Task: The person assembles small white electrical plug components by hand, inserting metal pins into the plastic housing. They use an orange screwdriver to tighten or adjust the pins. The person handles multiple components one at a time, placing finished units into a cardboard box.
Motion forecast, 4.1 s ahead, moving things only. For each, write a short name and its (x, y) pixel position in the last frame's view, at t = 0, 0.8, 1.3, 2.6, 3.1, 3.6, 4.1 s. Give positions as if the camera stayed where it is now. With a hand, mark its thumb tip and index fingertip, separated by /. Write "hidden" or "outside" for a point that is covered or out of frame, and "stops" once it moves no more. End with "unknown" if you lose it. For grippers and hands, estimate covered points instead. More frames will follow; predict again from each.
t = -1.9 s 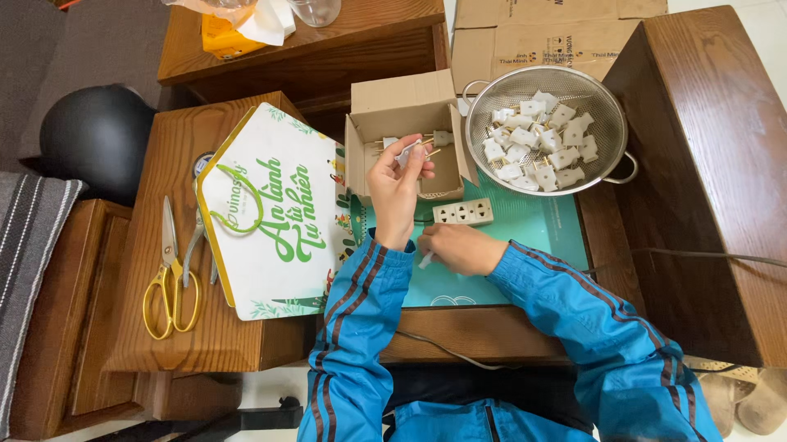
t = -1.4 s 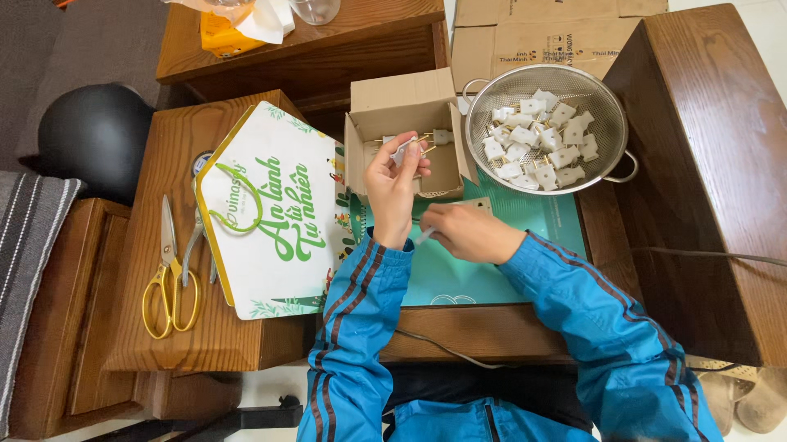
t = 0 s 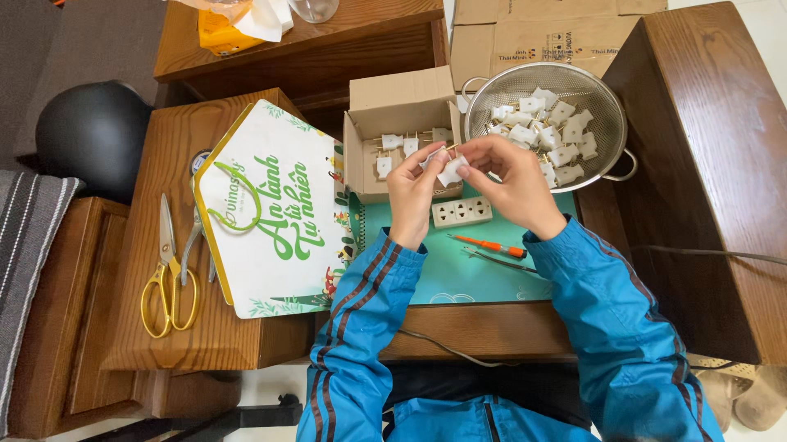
white plug body with brass pins: (432, 158) (444, 173) (447, 177) (453, 175) (458, 167) (458, 164) (471, 170)
white plastic plug cover: (453, 171) (454, 171) (454, 174) (456, 174) (462, 167) (461, 164) (472, 170)
left hand: (445, 152)/(445, 141) (445, 163)/(448, 154) (447, 163)/(452, 151) (447, 162)/(455, 150) (461, 169)/(460, 144) (466, 171)/(461, 145) (473, 178)/(471, 149)
right hand: (459, 171)/(457, 145) (458, 166)/(455, 151) (461, 167)/(450, 156) (465, 164)/(453, 155) (473, 160)/(460, 145) (472, 159)/(461, 147) (486, 147)/(480, 141)

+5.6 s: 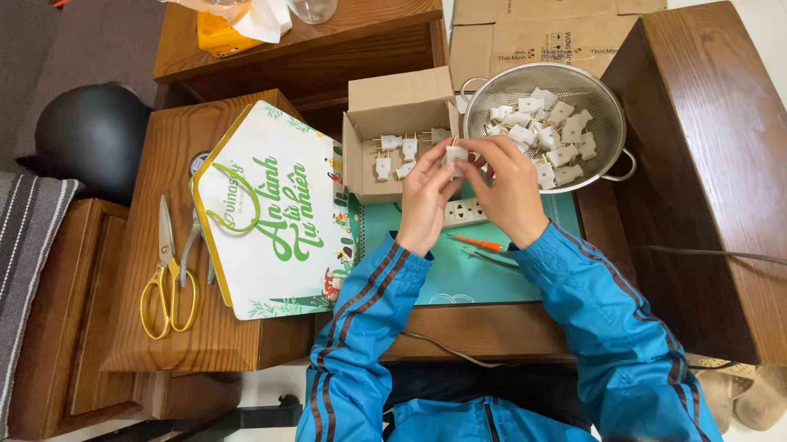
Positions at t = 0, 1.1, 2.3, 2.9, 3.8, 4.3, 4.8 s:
left hand: (453, 163)/(452, 138) (459, 165)/(454, 142) (465, 169)/(447, 147) (457, 166)/(455, 153) (450, 166)/(453, 156) (460, 169)/(438, 146) (457, 170)/(442, 143)

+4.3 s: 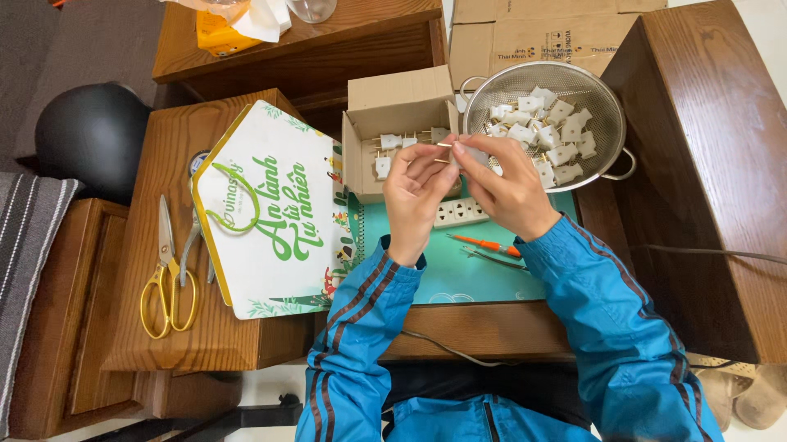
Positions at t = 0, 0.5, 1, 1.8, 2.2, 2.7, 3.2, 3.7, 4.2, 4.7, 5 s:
white plug body with brass pins: (460, 153) (453, 160) (459, 159) (450, 155) (454, 162) (465, 169) (464, 168) (462, 170) (467, 171) (462, 167) (459, 164)
left hand: (460, 168)/(438, 145) (457, 169)/(441, 141) (461, 172)/(439, 138) (450, 159)/(447, 147) (450, 160)/(448, 143) (463, 172)/(461, 153) (461, 173)/(458, 153) (458, 173)/(457, 154) (464, 171)/(463, 154) (457, 166)/(454, 146) (452, 165)/(452, 144)
right hand: (469, 164)/(454, 150) (462, 171)/(457, 147) (470, 162)/(467, 152) (460, 163)/(455, 161) (496, 142)/(487, 142) (647, 102)/(625, 104) (713, 166)/(685, 162) outside (734, 332)/(727, 317) (636, 312)/(644, 303) (634, 312)/(637, 303)

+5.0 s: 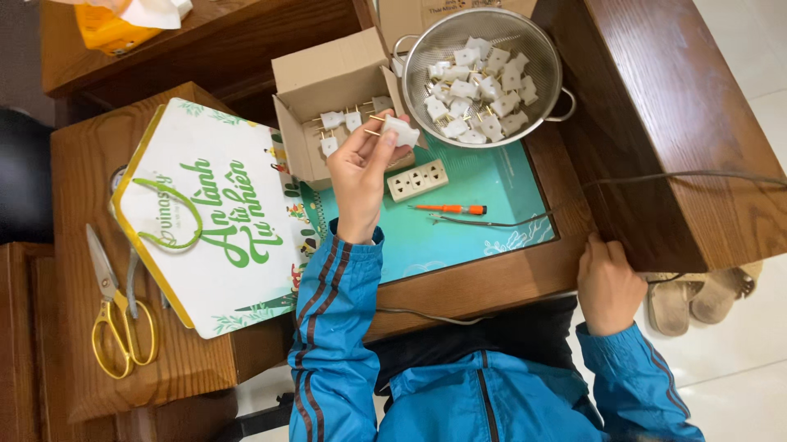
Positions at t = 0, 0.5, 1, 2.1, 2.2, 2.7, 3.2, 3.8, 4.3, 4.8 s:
white plug body with brass pins: (400, 133) (396, 128) (396, 133) (394, 127) (395, 127) (401, 132) (391, 134) (391, 131) (401, 114) (399, 115)
left hand: (392, 136)/(389, 113) (389, 134)/(389, 115) (394, 139)/(383, 116) (392, 129)/(388, 110) (392, 130)/(390, 113) (403, 135)/(396, 116) (385, 127)/(361, 107) (388, 132)/(380, 109) (400, 133)/(395, 116) (400, 134)/(395, 117)
right hand: (591, 245)/(593, 236) (585, 247)/(587, 247) (445, 172)/(446, 166) (407, 127)/(402, 127) (408, 127)/(403, 129) (409, 134)/(411, 123) (396, 142)/(392, 115) (395, 131)/(393, 122) (409, 118)/(410, 114) (405, 125)/(406, 117)

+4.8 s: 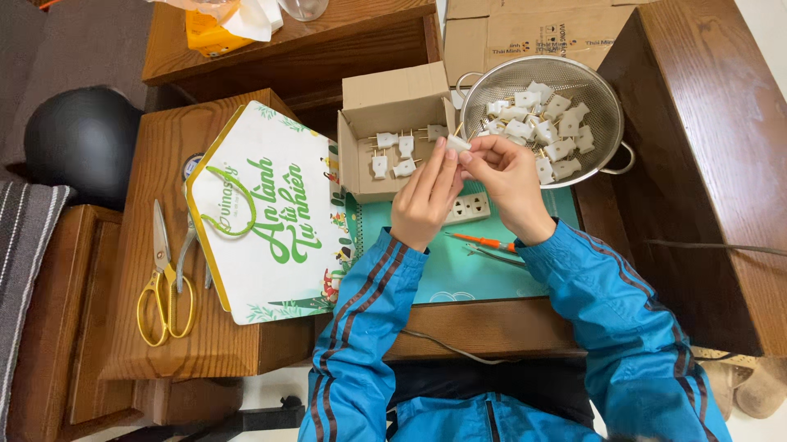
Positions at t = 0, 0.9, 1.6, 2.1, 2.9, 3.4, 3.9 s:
white plug body with brass pins: (457, 145) (432, 144) (409, 141) (414, 143) (457, 155) stops
left hand: (456, 163)/(455, 147) (441, 159)/(427, 147) (400, 143)/(407, 142) (403, 143)/(411, 144) (457, 162)/(453, 161) (458, 163)/(454, 161) (451, 159)/(453, 161)
right hand: (461, 155)/(463, 147) (468, 158)/(463, 142) (477, 247)/(473, 245) (462, 253)/(462, 251) (469, 167)/(465, 162) stops

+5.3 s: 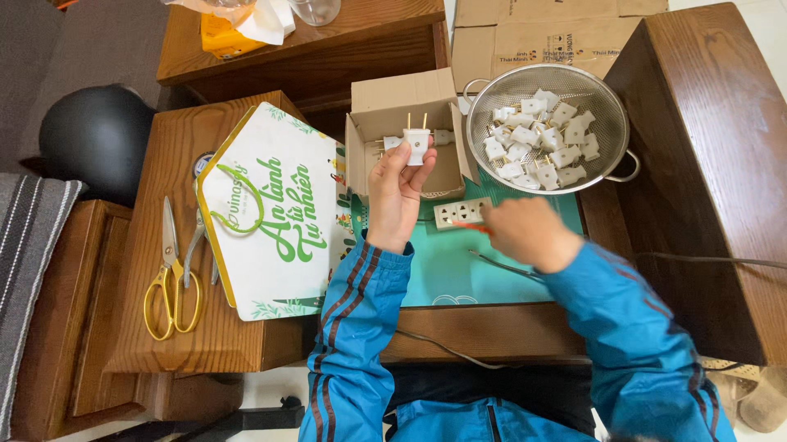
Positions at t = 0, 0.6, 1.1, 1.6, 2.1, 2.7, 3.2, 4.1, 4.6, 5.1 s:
white plug body with brass pins: (416, 145) (427, 149) (430, 150) (433, 150) (438, 151) (439, 149) (443, 149) (436, 143) stops
orange screwdriver: (480, 228) (501, 157) (492, 167) (491, 170) (493, 173) (490, 169) (494, 173) (487, 171) (485, 177) (490, 171)
left hand: (405, 145)/(414, 147) (416, 149)/(424, 150) (421, 150)/(428, 154) (425, 151)/(430, 154) (433, 154)/(435, 156) (432, 154)/(435, 153) (438, 155)/(438, 152) (432, 154)/(430, 142) stops
right hand: (496, 229)/(500, 230) (503, 163)/(502, 150) (498, 168)/(492, 160) (498, 170)/(493, 165) (496, 184)/(496, 165) (502, 172)/(499, 177) (499, 178)/(505, 173) (495, 179)/(498, 169) (488, 181)/(497, 175) (494, 178)/(510, 170)

